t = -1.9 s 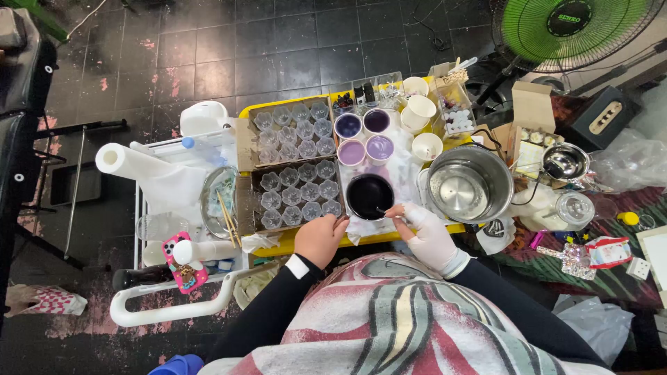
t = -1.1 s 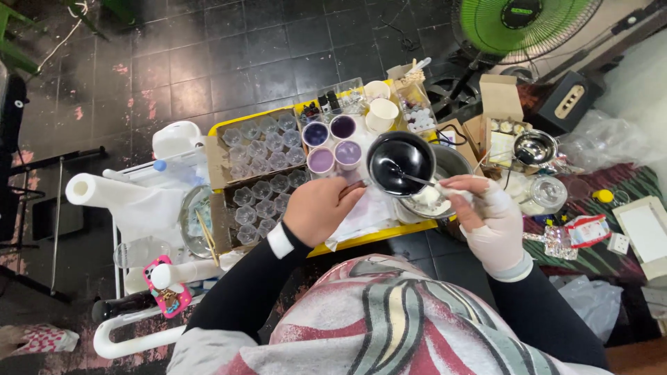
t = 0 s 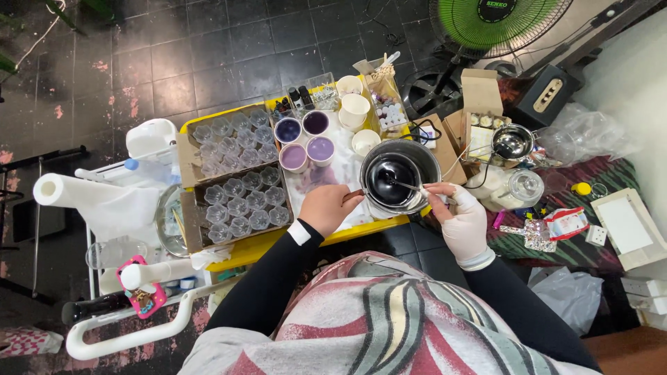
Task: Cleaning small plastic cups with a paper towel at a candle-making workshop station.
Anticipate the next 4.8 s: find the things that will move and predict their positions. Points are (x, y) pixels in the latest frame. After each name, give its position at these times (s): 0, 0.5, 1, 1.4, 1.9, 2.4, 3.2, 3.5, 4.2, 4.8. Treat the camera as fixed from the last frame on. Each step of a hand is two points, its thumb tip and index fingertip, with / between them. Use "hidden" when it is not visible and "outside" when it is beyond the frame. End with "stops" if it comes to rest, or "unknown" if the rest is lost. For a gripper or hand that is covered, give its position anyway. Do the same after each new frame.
left hand: (361, 198)/(345, 206) (361, 196)/(347, 202) (359, 195)/(343, 201) (358, 195)/(343, 199) (358, 195)/(343, 199) (359, 195)/(345, 193) (347, 196)/(330, 174) (328, 193)/(311, 172) (320, 210)/(311, 196) (318, 214)/(303, 199)
right hand: (430, 198)/(429, 191) (423, 201)/(426, 194) (422, 203)/(427, 194) (425, 201)/(428, 195) (433, 199)/(434, 193) (433, 204)/(452, 179) (412, 222)/(424, 227) (426, 214)/(414, 228) (429, 211)/(412, 223) (426, 215)/(414, 227)

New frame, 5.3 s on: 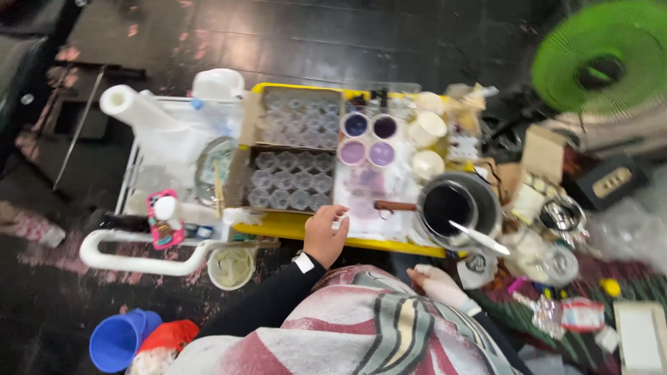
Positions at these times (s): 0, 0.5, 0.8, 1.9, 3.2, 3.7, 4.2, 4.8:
paper towel roll: (139, 110) (139, 110) (137, 111) (95, 64) (377, 183) (332, 183) (314, 182) (296, 190)
paper towel sheet: hidden hidden hidden hidden hidden hidden (374, 187) (320, 176)
left hand: (347, 220)/(345, 210) (211, 145)/(203, 136) (159, 123)/(133, 107) (66, 90)/(29, 82) (262, 201)/(268, 177) (327, 191)/(341, 118) (303, 192)/(311, 135) (286, 184)/(288, 138)
right hand: (408, 271)/(414, 285) (344, 235)/(343, 240) (329, 208)/(327, 214) (330, 201)/(328, 201) (434, 195)/(428, 146) (377, 168)/(371, 123) (396, 127)/(398, 129) (333, 184)/(332, 148)

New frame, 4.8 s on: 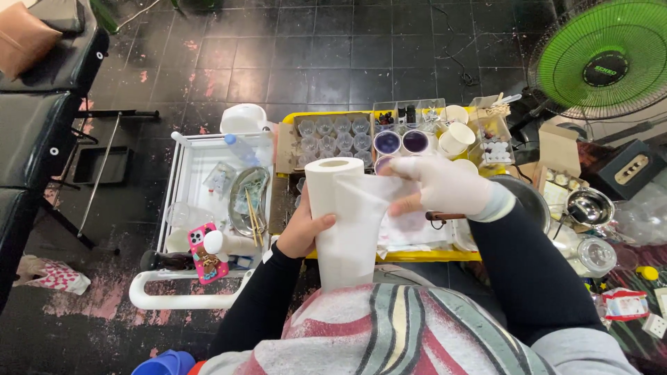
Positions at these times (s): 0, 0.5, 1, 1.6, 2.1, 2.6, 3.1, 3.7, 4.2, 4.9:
paper towel roll: (340, 221) (341, 217) (310, 204) (267, 201) (237, 217) (224, 238) (187, 217) (139, 168) (156, 182) (174, 187)
paper towel sheet: (373, 208) (358, 223) (354, 241) (401, 231) (461, 225) (507, 185) (420, 260) (358, 256) (349, 248) (345, 241)
left hand: (334, 218)/(324, 170) (329, 202)/(326, 170) (292, 193)/(309, 174) (210, 206)/(232, 178) (178, 226)/(194, 193) (168, 256)/(179, 218) (165, 233)/(117, 227) (174, 161)/(116, 165) (184, 175)/(142, 186) (198, 184)/(164, 193)
right hand: (388, 215)/(380, 179) (352, 183)/(349, 192) (376, 203)/(376, 214) (475, 196)/(466, 211) (591, 164)/(571, 181) (612, 141)/(578, 158) (496, 166)/(476, 183) (398, 181)/(390, 189) (392, 179)/(382, 184) (390, 173)/(379, 179)

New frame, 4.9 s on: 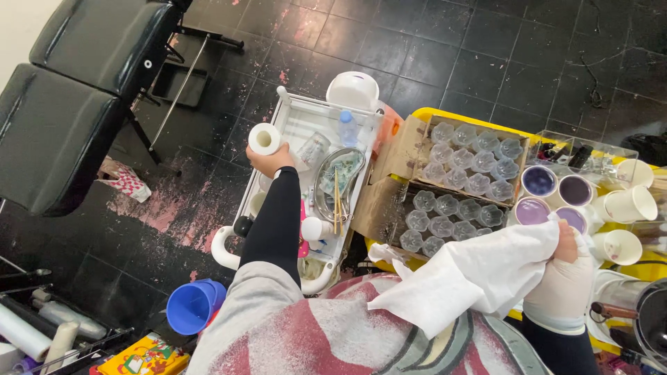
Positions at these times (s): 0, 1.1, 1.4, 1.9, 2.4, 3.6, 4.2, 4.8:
paper towel roll: (267, 143) (299, 159) stops
paper towel sheet: (471, 276) (567, 288) (590, 301) (584, 319) (571, 299) (579, 326) (574, 315) (598, 309)
left hand: (287, 144)/(251, 143) (541, 292)/(536, 225) (589, 283)/(593, 270) (536, 239)/(528, 214) (542, 243)/(534, 230) (463, 246)/(481, 248) (489, 260)/(473, 244) (512, 251)/(511, 252)
right hand: (566, 223)/(545, 224) outside/(653, 237) outside/(642, 215) outside/(613, 272) (623, 323)/(595, 282) outside (663, 312)/outside outside

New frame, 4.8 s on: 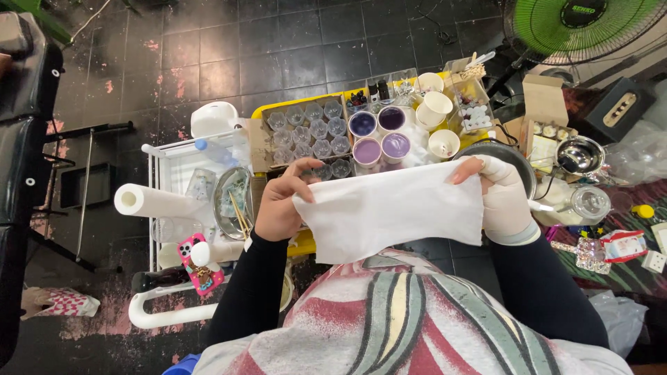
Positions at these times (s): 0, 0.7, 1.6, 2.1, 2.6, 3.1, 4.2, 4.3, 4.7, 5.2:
paper towel sheet: (392, 211) (391, 209) (387, 222) (398, 179) (379, 196) (381, 227) (371, 239) (355, 249) (207, 288) (151, 327)
left hand: (314, 199)/(307, 201) (304, 188)/(306, 184) (339, 203)/(357, 186) (343, 183)/(289, 119) (361, 205)/(363, 187) (345, 211)/(352, 219) (353, 251)/(293, 200) (349, 258)/(287, 208) (212, 300)/(199, 285) (144, 344)/(135, 331)
right hand: (463, 176)/(461, 180) (463, 184)/(465, 186) (481, 216)/(465, 183) (405, 180)/(398, 161) (402, 212)/(392, 200) (432, 210)/(419, 216) (376, 225)/(377, 170) (355, 237)/(356, 185) (272, 254)/(256, 233) (208, 265)/(183, 263)

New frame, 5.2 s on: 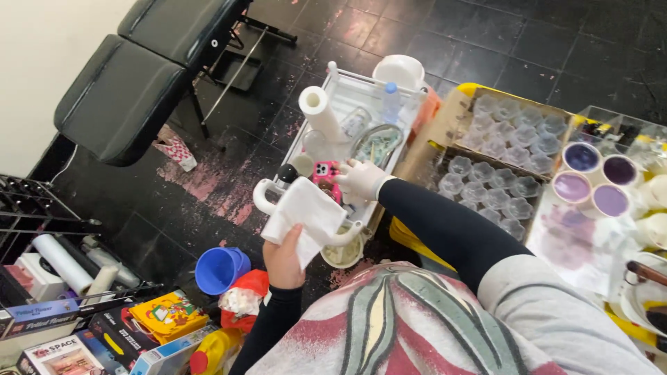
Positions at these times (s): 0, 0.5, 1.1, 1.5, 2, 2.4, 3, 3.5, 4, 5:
paper towel sheet: (305, 217) (304, 200) (463, 209) (546, 240) (559, 228) (552, 220) (553, 218) (556, 221) (551, 216) (556, 219)
white spray bottle: (351, 185) (361, 176) (511, 228) (593, 302) (529, 273) (521, 267) (520, 265) (518, 265) (525, 265) (518, 268)
left hand: (297, 227)/(291, 211) (290, 203)/(284, 185) (481, 264)/(485, 205) (522, 276)/(545, 231) (525, 244)/(558, 210) (523, 240)/(549, 202) (527, 243)/(548, 199) (527, 235)/(547, 200) (523, 236)/(541, 194) (525, 241)/(547, 201)
right hand: (349, 194)/(333, 180) (359, 184)/(361, 153) (516, 240)/(573, 208) (587, 304)/(636, 272) (541, 281)/(564, 261) (536, 279)/(557, 256) (532, 277)/(555, 257) (535, 278)/(553, 260) (536, 280)/(558, 255) (528, 281)/(553, 265)

